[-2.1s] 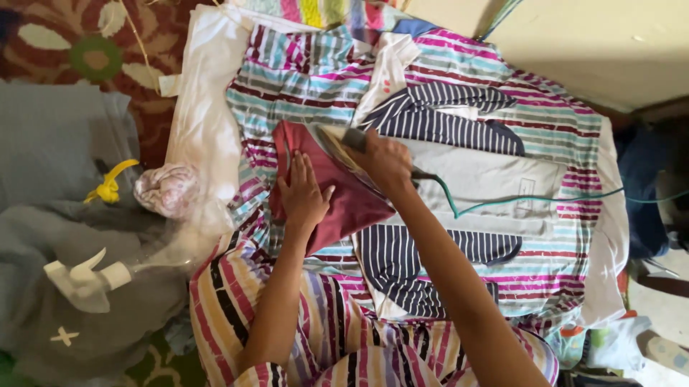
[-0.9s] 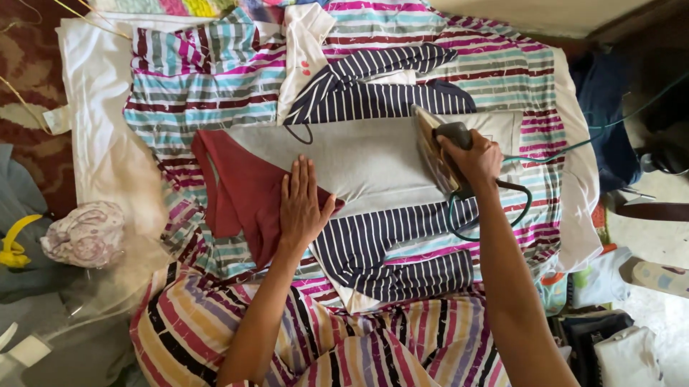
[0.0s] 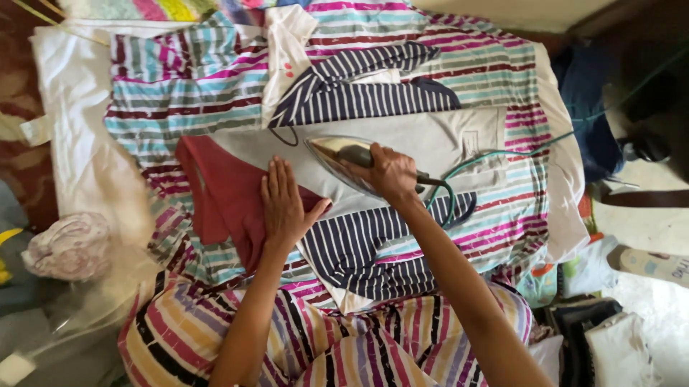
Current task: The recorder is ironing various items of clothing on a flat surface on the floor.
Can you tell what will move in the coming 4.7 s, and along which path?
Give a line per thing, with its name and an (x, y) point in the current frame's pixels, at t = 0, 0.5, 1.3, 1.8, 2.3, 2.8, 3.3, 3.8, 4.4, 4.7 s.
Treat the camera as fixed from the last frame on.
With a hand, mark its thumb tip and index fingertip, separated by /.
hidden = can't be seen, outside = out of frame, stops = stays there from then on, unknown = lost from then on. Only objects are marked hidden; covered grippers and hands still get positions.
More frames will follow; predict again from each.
black clothes iron with green cord: (357, 164) (477, 140) (533, 111) (519, 201) (567, 374) stops
clear spray bottle with white trigger: (59, 333) (59, 333) (59, 333) (59, 333) (59, 333) outside (349, 277) (379, 317) (403, 307) (387, 324)
left hand: (328, 199)/(285, 161) (328, 198)/(285, 160) (326, 197)/(284, 156) (320, 200)/(280, 158) (57, 302)/outside outside (384, 353)/(362, 314) outside/(217, 381) (286, 379)/(245, 357) (270, 378)/(226, 358)
right hand: (348, 165)/(373, 158) (466, 127)/(490, 143) (496, 106)/(516, 119) (474, 183)/(495, 180) (428, 190)/(462, 179) (287, 295)/(297, 276) (341, 329)/(355, 296) (381, 330)/(381, 319) (414, 305)/(422, 292) (394, 330)/(385, 318)

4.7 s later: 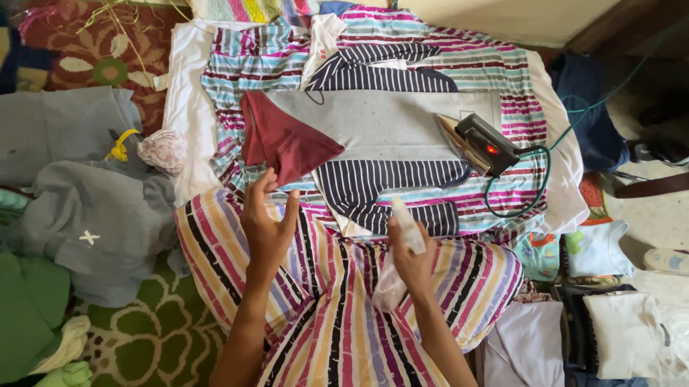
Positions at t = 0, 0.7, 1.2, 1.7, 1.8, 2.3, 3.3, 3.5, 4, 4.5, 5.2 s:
black clothes iron with green cord: (479, 144) (479, 144) (457, 138) (378, 127) (352, 119) (269, 97) (300, 115) (275, 104) (244, 94) (330, 117) (341, 101)
clear spray bottle with white trigger: (398, 256) (386, 215) (229, 140) (174, 132) (175, 133) (142, 147) stops
grey and maroon garment: (368, 127) (368, 127) (368, 127) (368, 127) (368, 127) (340, 123) (345, 131) stops
left hand: (296, 191)/(273, 171) (368, 248)/(349, 188) (249, 137)/(226, 125) (197, 127)/(155, 114) (200, 129)/(150, 115) (252, 145)/(228, 139) (280, 156)/(261, 137) (278, 158)/(251, 139) (276, 157)/(250, 145) (314, 150)/(293, 123) (315, 151)/(294, 123)
right hand: (394, 223)/(392, 228) (382, 190)/(378, 186) (450, 142)/(480, 126) (383, 132)/(402, 131) (356, 130)/(374, 126) (281, 114)/(303, 108) (311, 129)/(333, 122) (289, 121)/(311, 114) (259, 112)/(283, 107) (341, 128)/(365, 127) (348, 115)/(369, 112)

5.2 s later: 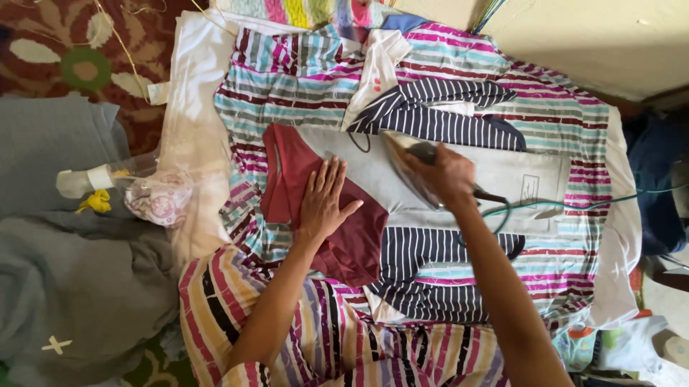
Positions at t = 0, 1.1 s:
black clothes iron with green cord: (420, 167) (408, 200)
right hand: (409, 162)/(433, 159) (400, 198)/(418, 189)

